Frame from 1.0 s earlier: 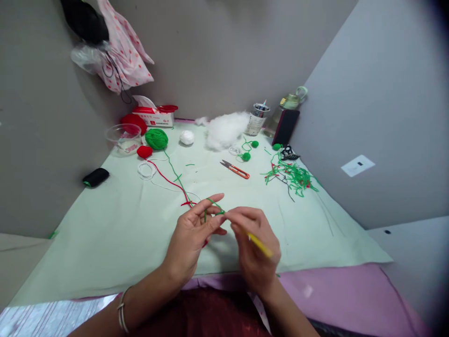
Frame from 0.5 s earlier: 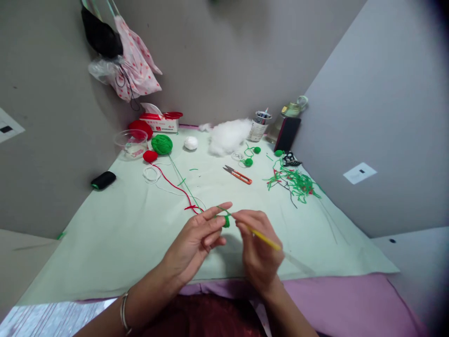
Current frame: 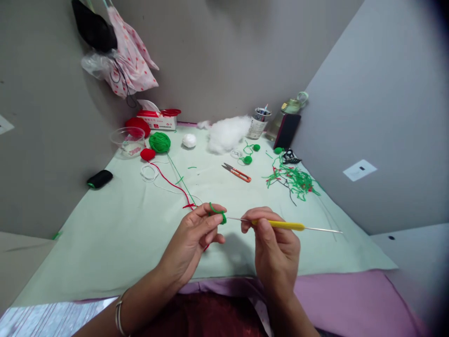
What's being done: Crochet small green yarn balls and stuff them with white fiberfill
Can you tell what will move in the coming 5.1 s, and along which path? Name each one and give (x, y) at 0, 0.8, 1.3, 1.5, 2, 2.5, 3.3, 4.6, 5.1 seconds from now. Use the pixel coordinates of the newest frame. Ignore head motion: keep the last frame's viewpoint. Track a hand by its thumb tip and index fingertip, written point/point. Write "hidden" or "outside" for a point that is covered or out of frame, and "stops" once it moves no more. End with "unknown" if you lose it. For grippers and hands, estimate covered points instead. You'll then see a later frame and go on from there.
yellow-handled crochet hook: (282, 225) (271, 254) (337, 291) (272, 282) (271, 227) (275, 217) (275, 230) (281, 225) (282, 225)
small green crochet piece: (223, 219) (224, 223) (261, 265) (249, 250) (230, 226) (225, 227) (228, 227) (223, 225) (226, 223)
left hand: (226, 213)/(225, 213) (230, 217)/(225, 217) (270, 260)/(273, 232) (249, 234)/(236, 201) (235, 224)/(233, 204) (229, 225)/(229, 207) (234, 223)/(232, 202) (226, 225)/(229, 211) (229, 221)/(229, 204)
right hand: (258, 219)/(248, 219) (240, 232)/(230, 225) (292, 272)/(275, 259) (244, 243)/(234, 233) (244, 219)/(235, 218) (258, 216)/(243, 221) (250, 222)/(239, 223) (256, 221)/(239, 221) (257, 220)/(244, 222)

